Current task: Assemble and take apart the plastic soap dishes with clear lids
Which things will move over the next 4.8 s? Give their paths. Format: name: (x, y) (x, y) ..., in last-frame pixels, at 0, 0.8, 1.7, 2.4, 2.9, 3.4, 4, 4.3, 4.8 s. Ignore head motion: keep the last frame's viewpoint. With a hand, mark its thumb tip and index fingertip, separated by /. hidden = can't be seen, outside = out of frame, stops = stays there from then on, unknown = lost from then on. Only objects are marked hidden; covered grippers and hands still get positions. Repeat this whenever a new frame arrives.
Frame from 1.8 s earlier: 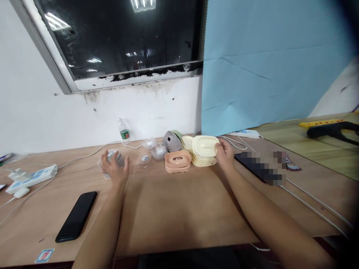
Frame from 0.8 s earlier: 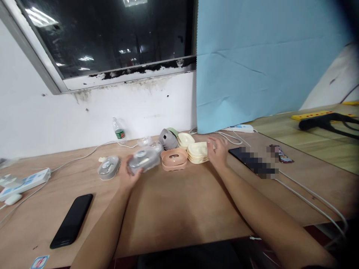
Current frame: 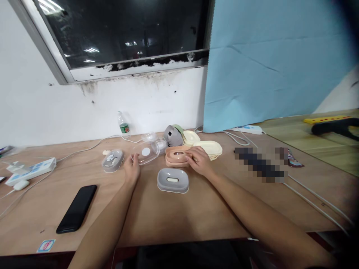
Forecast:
grey slotted soap dish tray: (173, 180) (173, 180) (173, 180) (169, 173) (166, 169) (164, 167) (162, 165) stops
cream soap dish base: (173, 181) (173, 181) (173, 181) (168, 174) (165, 170) (185, 144) (214, 133) (204, 142) (209, 142)
left hand: (136, 155)/(139, 155) (140, 155)/(131, 153) (156, 168)/(155, 158) (167, 187)/(167, 163) (164, 180)/(162, 161) unknown
right hand: (187, 157)/(184, 154) (187, 155)/(185, 158) (183, 162)/(181, 162) (183, 162)/(177, 159) (181, 165)/(179, 167) (198, 150)/(200, 153) (224, 143)/(225, 145) (220, 144)/(222, 149) (225, 143)/(226, 146)

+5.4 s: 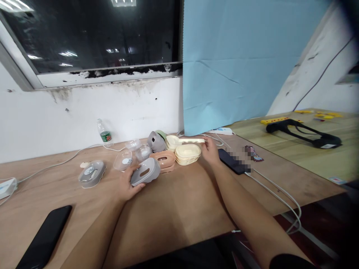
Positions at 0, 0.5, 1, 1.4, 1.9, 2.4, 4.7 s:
grey slotted soap dish tray: (145, 172) (146, 172) (147, 171) (147, 168) (162, 156) stops
cream soap dish base: (192, 140) (188, 147) stops
grey slotted soap dish tray: (92, 175) (92, 175) (92, 175) (92, 175) (92, 175) (94, 171) (151, 189)
clear soap dish lid with sticker: (91, 171) (91, 171) (91, 171) (91, 171) (91, 171) (94, 167) (123, 160)
left hand: (144, 183)/(140, 167) (144, 183)/(140, 167) (146, 182)/(139, 164) (148, 182)/(135, 160) (96, 166)/(84, 166) (104, 172)/(88, 169) (115, 160)/(112, 158)
right hand: (202, 143)/(200, 138) (199, 149)/(194, 146) (200, 143)/(198, 138) (158, 179)/(156, 169) (170, 160)/(168, 153) (170, 160)/(167, 155) (158, 184)/(153, 175)

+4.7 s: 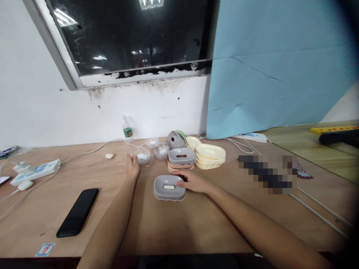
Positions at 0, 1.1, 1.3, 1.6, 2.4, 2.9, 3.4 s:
grey slotted soap dish tray: (169, 188) (174, 185) (173, 178) (175, 177) (170, 172) (184, 156) (186, 154)
cream soap dish base: (169, 188) (170, 186) (169, 179) (180, 178) (225, 137) (212, 149) (211, 149)
left hand: (136, 155)/(132, 153) (173, 204)/(173, 171) (170, 195)/(168, 165) (174, 190)/(172, 166) (171, 186)/(164, 160) (183, 166)/(182, 153) (184, 162)/(179, 149)
right hand: (176, 184)/(171, 174) (181, 199)/(171, 171) (179, 191)/(176, 162) (185, 170)/(180, 166) (232, 147)/(241, 143) (225, 151)/(221, 143) (226, 149)/(223, 144)

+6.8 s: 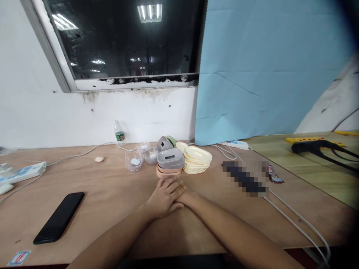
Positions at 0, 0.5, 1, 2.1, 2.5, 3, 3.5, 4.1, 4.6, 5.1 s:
grey slotted soap dish tray: (170, 157) (170, 157) (170, 157) (170, 157) (170, 157) (170, 159) (170, 154) (161, 174) (163, 193) (163, 193)
cream soap dish base: (198, 155) (198, 155) (198, 155) (199, 151) (159, 186) (155, 200) (160, 203) (160, 203) (160, 203) (159, 206)
left hand: (184, 207)/(187, 188) (181, 198)/(184, 194) (177, 194)/(181, 191) (165, 184)/(165, 181) (139, 163)/(145, 165) (161, 188)/(161, 184) (154, 171)/(153, 164) (151, 169)/(153, 170) (155, 188)/(149, 190) (158, 191)/(155, 181)

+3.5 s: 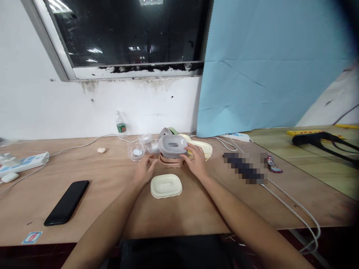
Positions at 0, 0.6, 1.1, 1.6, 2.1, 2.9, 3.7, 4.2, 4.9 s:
grey slotted soap dish tray: (173, 145) (164, 164) (165, 181) (166, 182) (164, 175) (161, 177) stops
cream soap dish base: (166, 186) (166, 186) (166, 186) (165, 191) (161, 184) (158, 186) (158, 187) (159, 180) (159, 179)
left hand: (157, 160)/(156, 154) (155, 158)/(156, 161) (158, 177)/(152, 179) (161, 180)/(158, 171) (154, 164)/(153, 164) (141, 156)/(140, 153) (152, 169)/(148, 173) (153, 171)/(146, 173) (150, 164)/(146, 165)
right hand: (182, 155)/(183, 149) (174, 175)/(172, 169) (176, 192)/(165, 166) (176, 193)/(165, 169) (173, 188)/(164, 170) (170, 189)/(163, 169) (169, 191)/(162, 171) (170, 192)/(162, 173) unknown

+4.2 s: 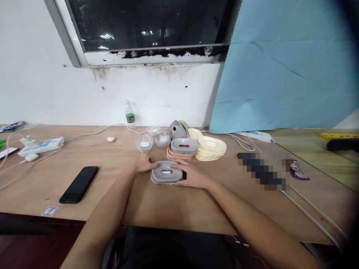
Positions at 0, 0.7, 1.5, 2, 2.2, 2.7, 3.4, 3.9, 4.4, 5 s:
grey slotted soap dish tray: (167, 172) (167, 171) (167, 171) (167, 171) (168, 171) (167, 172) (166, 173) (167, 174) (163, 169) (146, 166)
clear soap dish lid with sticker: (144, 142) (144, 142) (144, 142) (145, 144) (146, 144) (158, 144) (166, 168) (167, 170) (162, 165) (147, 162)
cream soap dish base: (166, 174) (167, 173) (167, 171) (167, 171) (168, 171) (167, 172) (166, 173) (167, 174) (163, 169) (141, 171)
left hand: (161, 164)/(153, 166) (158, 156)/(153, 158) (146, 151)/(146, 149) (147, 149)/(145, 147) (148, 149)/(144, 146) (153, 152)/(150, 150) (161, 158)/(150, 172) (162, 161)/(150, 172) unknown

